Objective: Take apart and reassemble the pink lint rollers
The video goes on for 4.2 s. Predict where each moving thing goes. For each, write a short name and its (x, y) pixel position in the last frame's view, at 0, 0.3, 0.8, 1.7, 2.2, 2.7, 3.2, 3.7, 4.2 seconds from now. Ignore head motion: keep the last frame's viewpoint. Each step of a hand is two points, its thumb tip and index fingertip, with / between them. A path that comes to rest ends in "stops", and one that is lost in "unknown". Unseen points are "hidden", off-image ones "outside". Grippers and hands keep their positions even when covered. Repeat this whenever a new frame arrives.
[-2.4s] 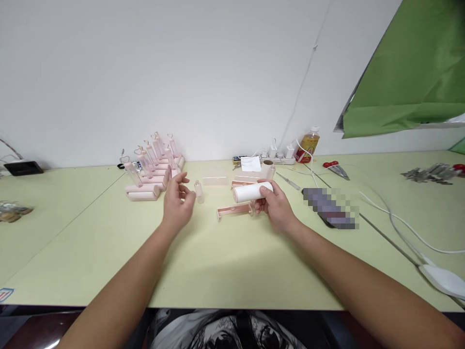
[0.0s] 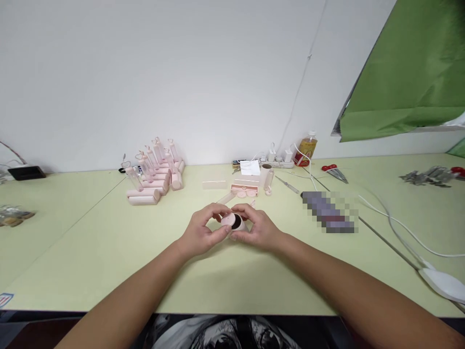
white lint roll: (238, 224) (239, 225) (239, 224) (241, 227) (243, 223) (252, 214) (255, 213) (247, 213) (249, 212)
pink roller frame: (232, 233) (232, 233) (232, 233) (232, 233) (232, 233) (236, 222) (235, 219) (237, 206) (241, 205)
round pink end cap: (228, 220) (231, 221) (232, 217) (235, 213) (236, 210) (246, 201) hidden hidden hidden
left hand: (229, 226)/(230, 214) (231, 227)/(231, 221) (229, 227)/(229, 225) (228, 226)/(229, 212) (229, 230)/(232, 204) (231, 232)/(237, 217) (231, 237)/(230, 239) (231, 229)/(231, 229) (231, 226)/(235, 223)
right hand: (230, 237)/(230, 212) (230, 235)/(229, 216) (230, 236)/(230, 219) (233, 228)/(234, 209) (237, 221)/(236, 203) (245, 211)/(246, 196) (254, 192)/(253, 193) (251, 194)/(252, 199) (255, 191)/(254, 199)

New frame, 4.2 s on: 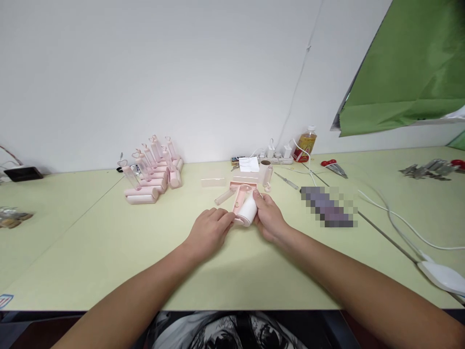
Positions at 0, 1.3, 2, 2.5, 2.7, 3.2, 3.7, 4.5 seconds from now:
white lint roll: (248, 208) (239, 217) (245, 209) (232, 222) (232, 222) (229, 225) (229, 229) (235, 215)
pink roller frame: (240, 202) (238, 236) (229, 237) (225, 244) (225, 245) (223, 246) (222, 245) (231, 232)
left hand: (230, 224)/(235, 220) (229, 218)/(231, 199) (217, 214)/(221, 211) (217, 210)/(219, 211) (220, 207)/(220, 212) (215, 204)/(216, 212) (218, 200)/(220, 212) (229, 217)/(228, 201)
right hand: (254, 188)/(254, 195) (242, 231)/(228, 199) (240, 203)/(243, 193) (228, 220)/(233, 199) (229, 219)/(232, 201) (227, 223)/(226, 204) (226, 229)/(225, 205) (232, 229)/(228, 196)

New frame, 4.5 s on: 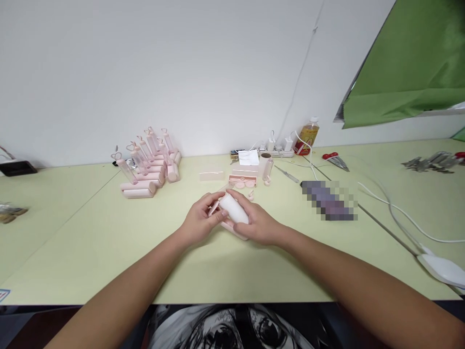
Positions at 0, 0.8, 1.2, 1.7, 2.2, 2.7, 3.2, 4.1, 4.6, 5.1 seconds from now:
white lint roll: (234, 209) (236, 216) (239, 218) (240, 220) (238, 213) (238, 217) (238, 219) (237, 221) (238, 215) (236, 215)
pink roller frame: (230, 227) (237, 236) (239, 237) (239, 237) (230, 227) (232, 232) (232, 234) (233, 233) (236, 228) (233, 227)
left hand: (228, 211)/(226, 195) (219, 221)/(227, 209) (220, 223)/(225, 219) (225, 224)/(225, 217) (234, 239)/(230, 197) (235, 245)/(234, 202) (234, 249)/(232, 205) (234, 245)/(230, 209) (225, 216)/(222, 194) (219, 207)/(221, 193)
right hand: (231, 224)/(227, 190) (241, 232)/(223, 200) (246, 234)/(223, 205) (248, 234)/(224, 207) (240, 228)/(227, 195) (239, 233)/(225, 203) (239, 233)/(225, 214) (238, 233)/(225, 216) (236, 227)/(227, 209) (236, 226)/(228, 210)

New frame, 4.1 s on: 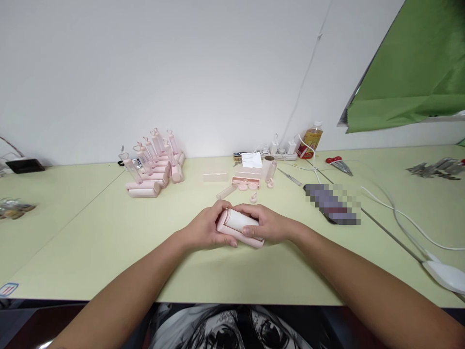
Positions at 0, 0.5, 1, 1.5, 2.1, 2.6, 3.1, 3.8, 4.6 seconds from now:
clear roller handle: (227, 192) (227, 192) (228, 191) (223, 205) (219, 201) (212, 196) (223, 212) (225, 216) (225, 217)
pink handle cap with loop: (254, 198) (254, 198) (254, 198) (254, 198) (254, 198) (254, 196) (243, 203) (237, 214) (237, 215)
left hand: (237, 246)/(233, 211) (229, 217)/(226, 195) (222, 208)/(224, 194) (219, 208)/(215, 213) (216, 202)/(212, 193) (218, 200)/(210, 185) (228, 217)/(226, 214) (233, 221)/(232, 220) (233, 222)/(232, 219)
right hand: (242, 234)/(228, 217) (239, 228)/(230, 210) (239, 228)/(231, 211) (239, 228)/(229, 211) (240, 224)/(233, 210) (254, 199)/(247, 192) (245, 203)/(246, 205) (242, 214)/(244, 217) (239, 217)/(245, 220)

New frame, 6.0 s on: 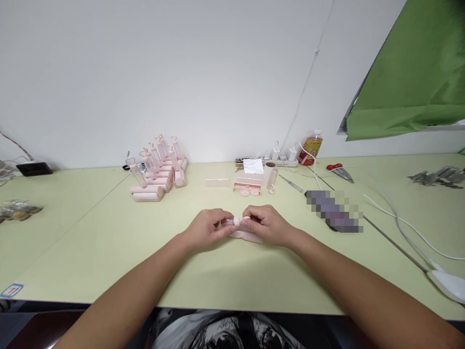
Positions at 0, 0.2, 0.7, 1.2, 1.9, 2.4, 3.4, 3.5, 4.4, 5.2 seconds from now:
white lint roll: (245, 225) (245, 225) (245, 225) (245, 225) (245, 225) (245, 225) (245, 225) (245, 225) (245, 225) (248, 208)
pink roller frame: (246, 236) (246, 236) (246, 236) (246, 236) (246, 236) (246, 236) (246, 236) (246, 236) (246, 236) (247, 220)
clear roller handle: (228, 222) (228, 222) (228, 222) (228, 221) (228, 226) hidden hidden hidden (230, 203) (227, 210)
pink handle cap with loop: (238, 220) (238, 220) (238, 221) (238, 219) (239, 225) (239, 227) (239, 227) (239, 228) (254, 202) hidden
left hand: (236, 228)/(234, 225) (236, 228)/(234, 225) (235, 227)/(234, 225) (235, 227)/(233, 226) (235, 234)/(232, 228) (236, 236)/(230, 232) (237, 236)/(229, 233) (237, 237)/(229, 235) (225, 209)/(221, 207) (230, 217)/(231, 214)
right hand: (241, 221)/(247, 226) (241, 221)/(246, 226) (242, 220)/(246, 226) (243, 219)/(246, 225) (242, 226)/(247, 234) (242, 230)/(247, 235) (243, 229)/(246, 236) (242, 232)/(248, 239) (257, 199)/(259, 215) (245, 216)/(243, 207)

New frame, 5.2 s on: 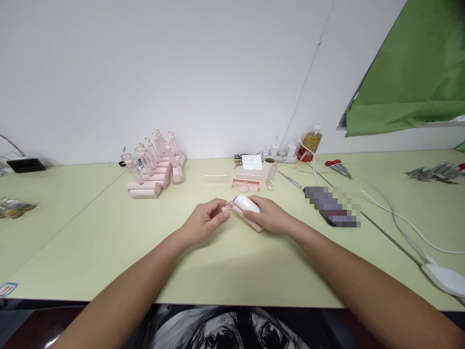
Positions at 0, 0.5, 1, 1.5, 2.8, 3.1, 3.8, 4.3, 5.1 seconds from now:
white lint roll: (247, 205) (254, 200) (253, 202) (251, 204) (249, 211) (250, 212) (247, 209) (238, 170) (252, 177)
pink roller frame: (246, 216) (245, 206) (245, 208) (242, 210) (240, 216) (240, 217) (238, 215) (232, 181) (241, 186)
clear roller handle: (226, 207) (230, 212) (230, 213) (231, 213) (231, 218) (230, 219) (229, 218) (220, 192) (226, 194)
left hand: (229, 213)/(230, 211) (233, 218)/(235, 216) (234, 218)/(234, 219) (234, 218)/(234, 219) (236, 224)/(237, 224) (237, 225)/(235, 225) (233, 223)/(231, 225) (217, 200)/(214, 207) (220, 205)/(219, 209)
right hand: (244, 212)/(241, 204) (248, 199)/(243, 194) (246, 201)/(243, 196) (246, 202)/(241, 198) (242, 220)/(237, 208) (242, 221)/(237, 208) (239, 216)/(239, 207) (250, 185)/(247, 186) unknown

